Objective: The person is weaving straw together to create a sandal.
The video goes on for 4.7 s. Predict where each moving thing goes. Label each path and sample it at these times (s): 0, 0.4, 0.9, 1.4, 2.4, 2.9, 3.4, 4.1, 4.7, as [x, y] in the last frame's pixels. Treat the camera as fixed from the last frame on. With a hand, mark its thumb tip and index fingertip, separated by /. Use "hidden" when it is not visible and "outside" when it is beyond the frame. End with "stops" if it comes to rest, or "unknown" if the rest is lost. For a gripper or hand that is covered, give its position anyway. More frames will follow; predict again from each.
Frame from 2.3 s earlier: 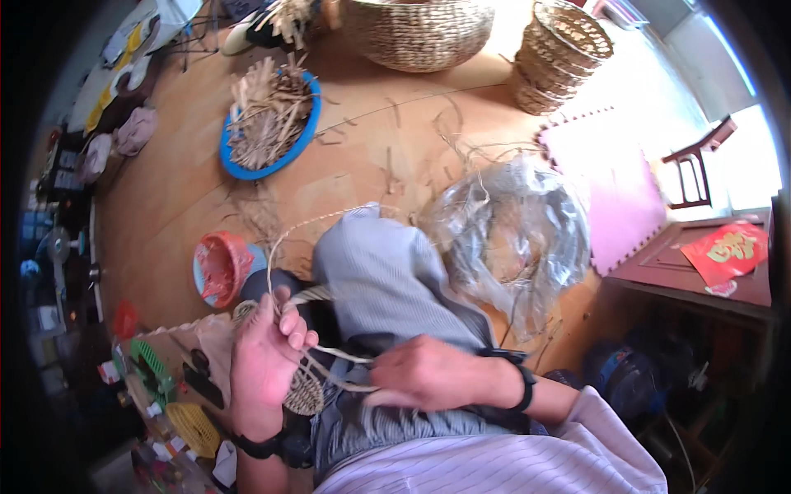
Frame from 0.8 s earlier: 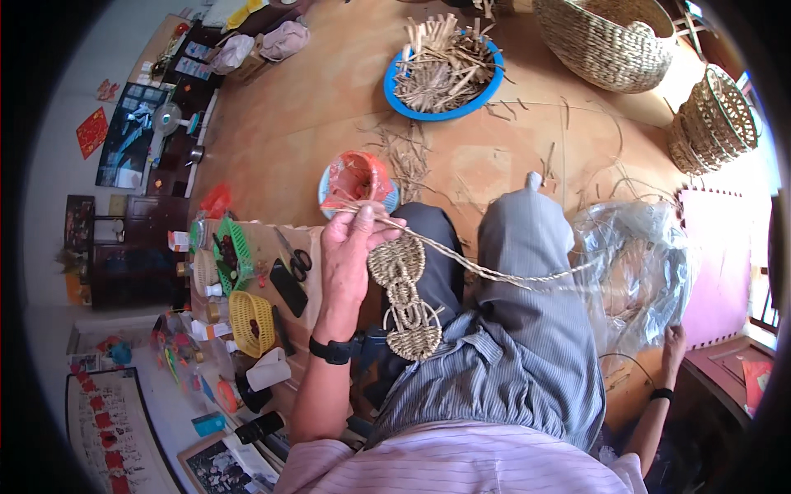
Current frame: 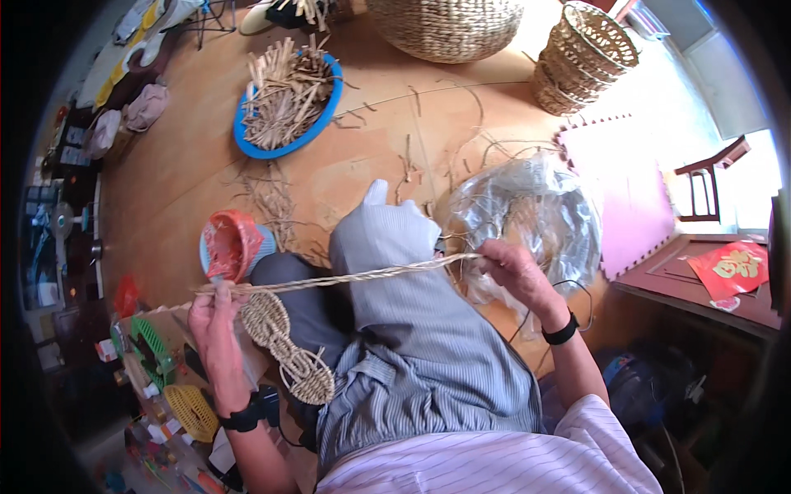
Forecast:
doubled twisted straw cord: [358, 277] [650, 196] hidden hidden hidden hidden hidden hidden hidden
thin straw strand: hidden hidden hidden hidden hidden hidden hidden [549, 205] [569, 201]
left hand: [219, 289]/[226, 283] [283, 313]/[277, 288] [285, 343]/[284, 312] [293, 349]/[281, 314] [293, 345]/[281, 306] [294, 344]/[283, 304] [293, 350]/[280, 306] [294, 345]/[283, 307] [285, 348]/[277, 302]
right hand: [478, 265]/[487, 262] [663, 244]/[657, 241] [558, 280]/[564, 274] [495, 263]/[499, 260] [478, 295]/[478, 301] [537, 254]/[537, 263] [486, 230]/[499, 214] [566, 192]/[568, 212] [672, 199]/[641, 198]

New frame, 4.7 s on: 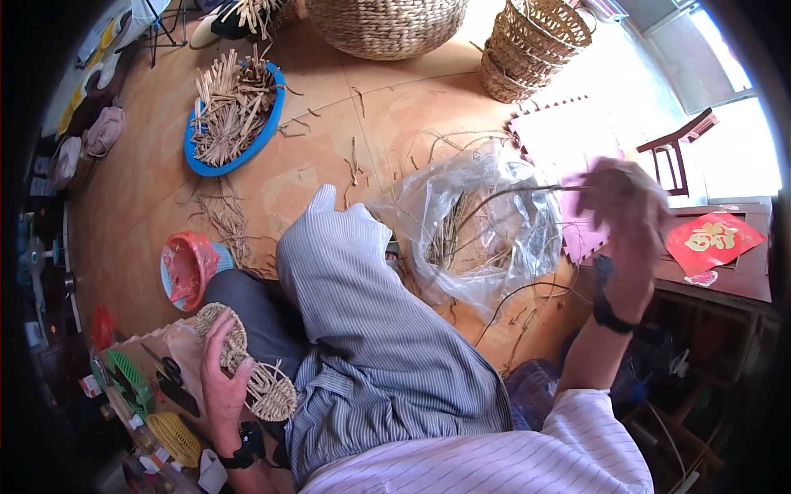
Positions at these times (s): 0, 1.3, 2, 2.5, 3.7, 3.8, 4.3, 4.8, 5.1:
thin straw strand: [513, 191] [581, 148] hidden hidden hidden hidden hidden hidden hidden
twisted straw cord: hidden hidden hidden hidden [594, 261] [582, 287] [434, 307] [309, 297] [518, 230]
left hand: [245, 366]/[231, 321] [249, 361]/[228, 324] [245, 362]/[229, 322] [245, 363]/[227, 326] [244, 360]/[226, 321] [243, 354]/[227, 317] [289, 368]/[293, 375] [77, 381]/[73, 369] [226, 332]/[225, 302]
right hand: [631, 180]/[596, 181] [621, 131]/[618, 120] [525, 197]/[530, 172] [471, 286]/[471, 283] [714, 202]/[705, 186] [750, 213]/[757, 223] [305, 389]/[311, 370] [474, 247]/[480, 248] [517, 252]/[518, 256]

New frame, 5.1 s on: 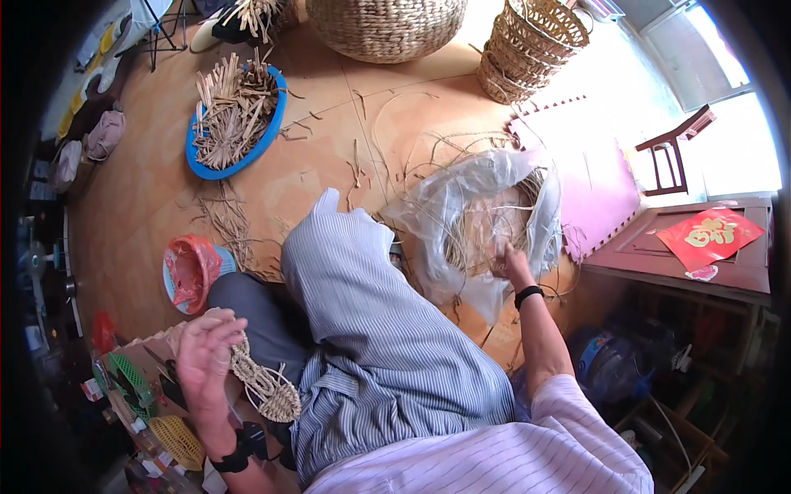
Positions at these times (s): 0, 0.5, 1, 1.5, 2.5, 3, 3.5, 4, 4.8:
clear plastic bag of straw cords: [482, 225] [482, 225] [482, 225] [482, 225] [470, 235] [477, 230] stops
twisted straw cord with loop: hidden hidden hidden hidden [435, 139] [435, 139] [422, 127] [320, 268] [221, 435]
left hand: [219, 346]/[215, 316] [267, 367]/[248, 337] [276, 356]/[260, 326] [280, 368]/[260, 337] [284, 358]/[269, 332] [282, 356]/[271, 333] [281, 356]/[270, 332] [269, 337]/[300, 320] [205, 361]/[231, 358]
right hand: [497, 249]/[499, 253] [427, 256]/[431, 253] [582, 129]/[558, 126] [414, 254]/[419, 253] [469, 288]/[466, 284] [424, 180]/[424, 174] [410, 197]/[414, 207] [336, 346]/[328, 329] [309, 376]/[325, 381]

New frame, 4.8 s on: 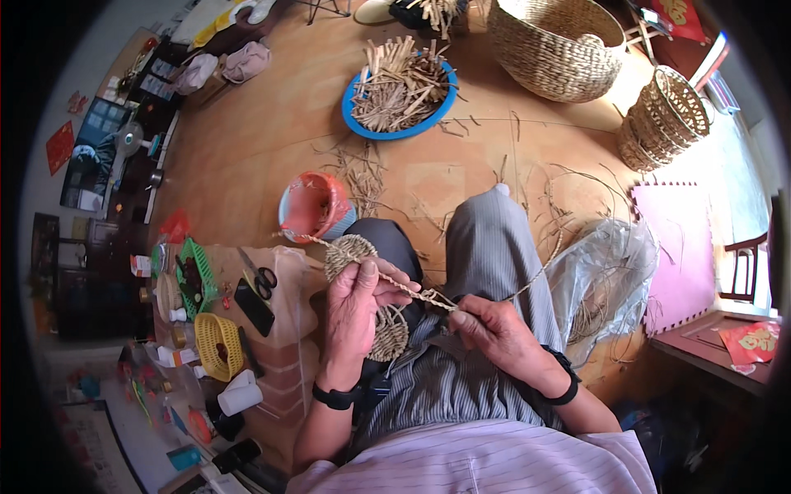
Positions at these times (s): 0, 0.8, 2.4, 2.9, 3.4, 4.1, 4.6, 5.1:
twisted straw cord with loop: [433, 299] [304, 295] hidden hidden hidden hidden hidden hidden
long twisted straw cord: hidden hidden hidden [594, 296] [548, 286] [609, 233] [395, 285] [201, 298]
left hand: [366, 261]/[391, 271] [253, 275]/[269, 279] [403, 224]/[392, 197] [392, 269]/[383, 241] [530, 299]/[533, 291] [591, 249]/[579, 259] [70, 167]/[65, 174] [332, 213]/[348, 217]
right hand: [455, 318]/[461, 330] [520, 293]/[520, 295] [536, 312]/[536, 318] [589, 301]/[584, 311] [542, 301]/[548, 306] [578, 266]/[582, 251] [594, 321]/[594, 321] [645, 282]/[637, 280]

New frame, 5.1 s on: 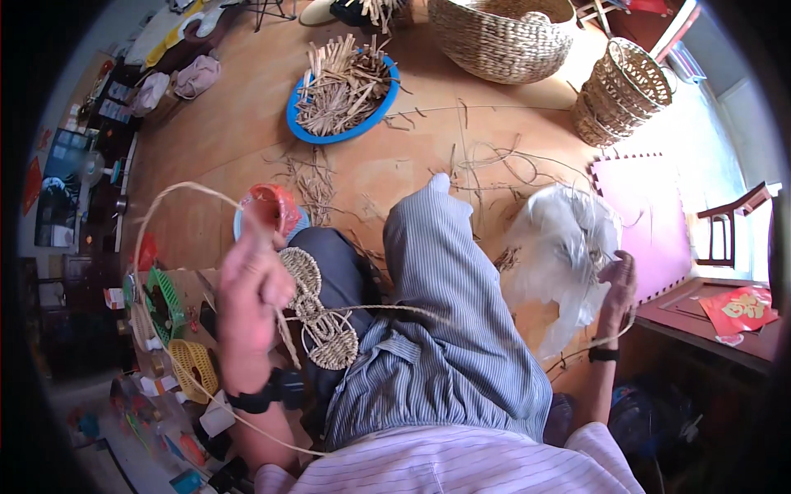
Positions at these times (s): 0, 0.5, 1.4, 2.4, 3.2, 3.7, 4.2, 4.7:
woven straw sandal: [314, 311] [314, 311] [314, 311] [314, 311] [317, 318] [313, 326] [331, 321] [336, 324]
clear plastic bag of straw cords: [562, 257] [543, 248] stops
long twisted straw cord: [154, 333] [463, 334] [441, 315] hidden [441, 312] [443, 304] [458, 313] [459, 317]
left hand: [258, 238]/[274, 239] [360, 280]/[376, 284] [366, 408]/[363, 418] [299, 335]/[299, 326] [333, 359]/[321, 336] [333, 362]/[326, 332] [343, 361]/[333, 333] [348, 369]/[330, 344]
right hand: [611, 262]/[602, 260] [561, 227]/[556, 223] [512, 188]/[503, 191] unknown

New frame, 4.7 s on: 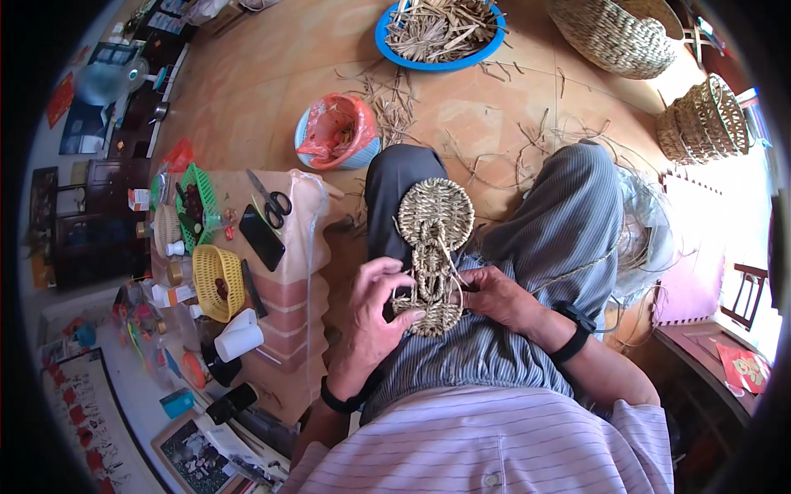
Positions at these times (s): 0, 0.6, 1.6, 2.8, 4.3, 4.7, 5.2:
woven straw sandal: [431, 257] [429, 260] [434, 268] [401, 243] [413, 246] [424, 243] [435, 245]
long twisted straw cord: [550, 279] [546, 284] [554, 287] [561, 289] [495, 298] [493, 288] [506, 297]
left hand: [416, 311]/[409, 279] [422, 305]/[414, 301] [419, 298]/[411, 294] [427, 289]/[420, 284] [429, 292]/[426, 292] [433, 289]/[427, 288] [437, 291]/[432, 292]
right hand: [445, 299]/[434, 296] [450, 293]/[446, 290] [453, 303]/[452, 297] [460, 271]/[461, 265] [463, 259]/[467, 271] [489, 242]/[488, 249] [500, 229]/[499, 232]

